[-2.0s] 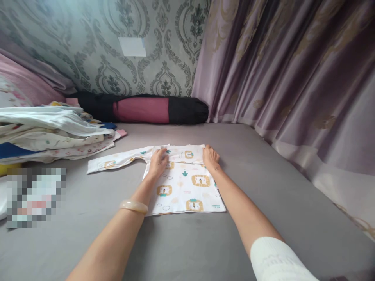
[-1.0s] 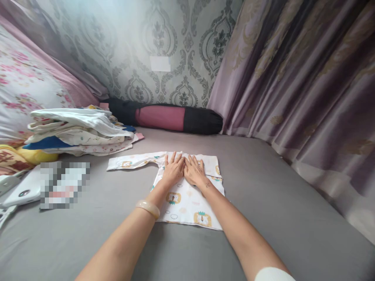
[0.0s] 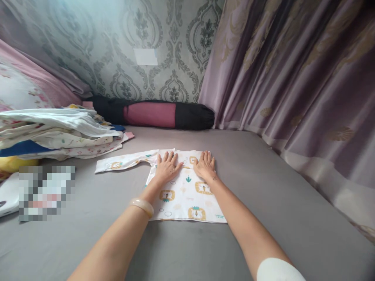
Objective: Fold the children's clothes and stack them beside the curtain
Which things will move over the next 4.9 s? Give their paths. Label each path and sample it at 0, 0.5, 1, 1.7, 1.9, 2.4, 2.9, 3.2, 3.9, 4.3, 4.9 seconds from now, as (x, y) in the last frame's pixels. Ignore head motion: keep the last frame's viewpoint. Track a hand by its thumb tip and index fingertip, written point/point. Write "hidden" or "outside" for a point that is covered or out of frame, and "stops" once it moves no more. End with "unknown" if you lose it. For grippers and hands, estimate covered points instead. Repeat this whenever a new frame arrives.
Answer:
left hand: (181, 164)/(178, 155) (181, 163)/(179, 154) (180, 163)/(179, 155) (143, 161)/(145, 154) (122, 160)/(121, 153) (110, 164)/(97, 165) (111, 139)/(106, 137) (126, 126)/(118, 123) (181, 149)/(174, 141) (158, 161)/(157, 151) (157, 165)/(161, 161)
right hand: (197, 159)/(204, 152) (195, 158)/(201, 151) (186, 159)/(190, 152) (166, 162)/(168, 154) (167, 161)/(167, 155) (155, 158)/(156, 157) (152, 160)/(156, 155) (144, 161)/(156, 153) (190, 152)/(185, 154) (186, 155)/(185, 155) unknown

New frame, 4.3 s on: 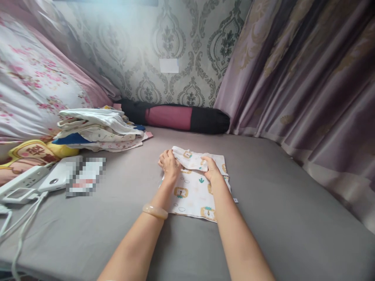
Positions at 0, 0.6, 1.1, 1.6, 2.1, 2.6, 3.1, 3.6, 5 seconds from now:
left hand: (173, 160)/(173, 151) (172, 164)/(176, 161) (174, 163)/(175, 161) (194, 160)/(193, 153) (193, 160)/(190, 153) (192, 159)/(188, 152) (191, 158)/(184, 152) (190, 156)/(183, 150) (191, 163)/(192, 155)

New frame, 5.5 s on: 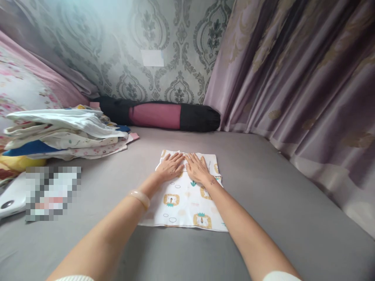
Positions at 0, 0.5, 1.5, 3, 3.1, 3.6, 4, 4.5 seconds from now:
white lion-print baby shirt: (187, 190) (186, 189) (187, 188) (187, 190) (187, 191) (188, 193) (187, 189) (187, 212)
left hand: (183, 166)/(185, 157) (179, 168)/(180, 158) (167, 173)/(167, 163) (149, 210)/(139, 214) (149, 211)/(139, 215) (148, 210)/(149, 207) (143, 207)/(147, 199) (129, 236)/(138, 231)
right hand: (187, 165)/(185, 156) (190, 168)/(188, 158) (206, 176)/(205, 166) (228, 215)/(224, 207) (228, 219)/(223, 213) (236, 221)/(227, 217) (237, 214)/(229, 208) (248, 249)/(238, 249)

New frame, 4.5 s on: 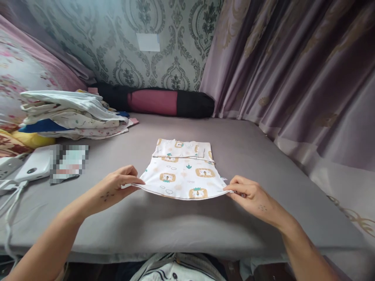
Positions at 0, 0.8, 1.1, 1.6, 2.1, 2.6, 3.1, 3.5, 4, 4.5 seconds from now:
white lion-print baby shirt: (184, 171) (185, 156) stops
left hand: (140, 185)/(146, 185) (158, 147)/(156, 151) (159, 142)/(159, 145) (160, 140)/(159, 143) (161, 140)/(158, 137) (182, 150)/(182, 143) (182, 151)/(182, 143) (181, 149)/(177, 142) (176, 147)/(168, 142) (172, 147)/(167, 142)
right hand: (229, 192)/(222, 194) (215, 152)/(213, 154) (213, 145)/(212, 146) (211, 144)/(211, 145) (211, 143)/(212, 142) (185, 151)/(184, 142) (185, 151)/(183, 143) (187, 150)/(190, 142) (191, 149)/(200, 143) (194, 149)/(204, 144)

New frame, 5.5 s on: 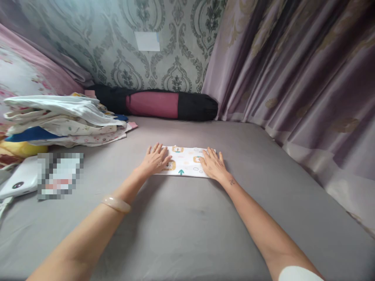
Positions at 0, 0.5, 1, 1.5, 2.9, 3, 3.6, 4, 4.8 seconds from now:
left hand: (170, 157)/(167, 149) (177, 159)/(175, 149) (181, 158)/(179, 150) (184, 160)/(181, 151) (164, 160)/(165, 154) (163, 160)/(164, 154) (155, 155)/(159, 155) (153, 156)/(157, 156) (149, 156)/(155, 154)

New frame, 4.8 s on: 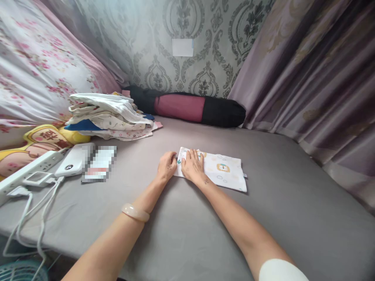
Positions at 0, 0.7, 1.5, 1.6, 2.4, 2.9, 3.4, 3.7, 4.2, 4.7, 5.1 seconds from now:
left hand: (173, 157)/(178, 155) (172, 151)/(177, 153) (183, 164)/(187, 157) (185, 164)/(187, 157) (188, 165)/(188, 158) (187, 165)/(188, 158) (187, 165)/(187, 158) (188, 165)/(187, 158) (187, 165)/(187, 158) (188, 165)/(189, 158) (188, 152)/(187, 156)
right hand: (183, 159)/(187, 151) (176, 157)/(178, 150) (188, 161)/(188, 153) (188, 161)/(188, 153) (199, 163)/(201, 154) (213, 165)/(215, 157) (216, 165)/(219, 157) (220, 166)/(229, 160) (221, 166)/(229, 161) (225, 166)/(233, 160) (233, 160)/(232, 161)

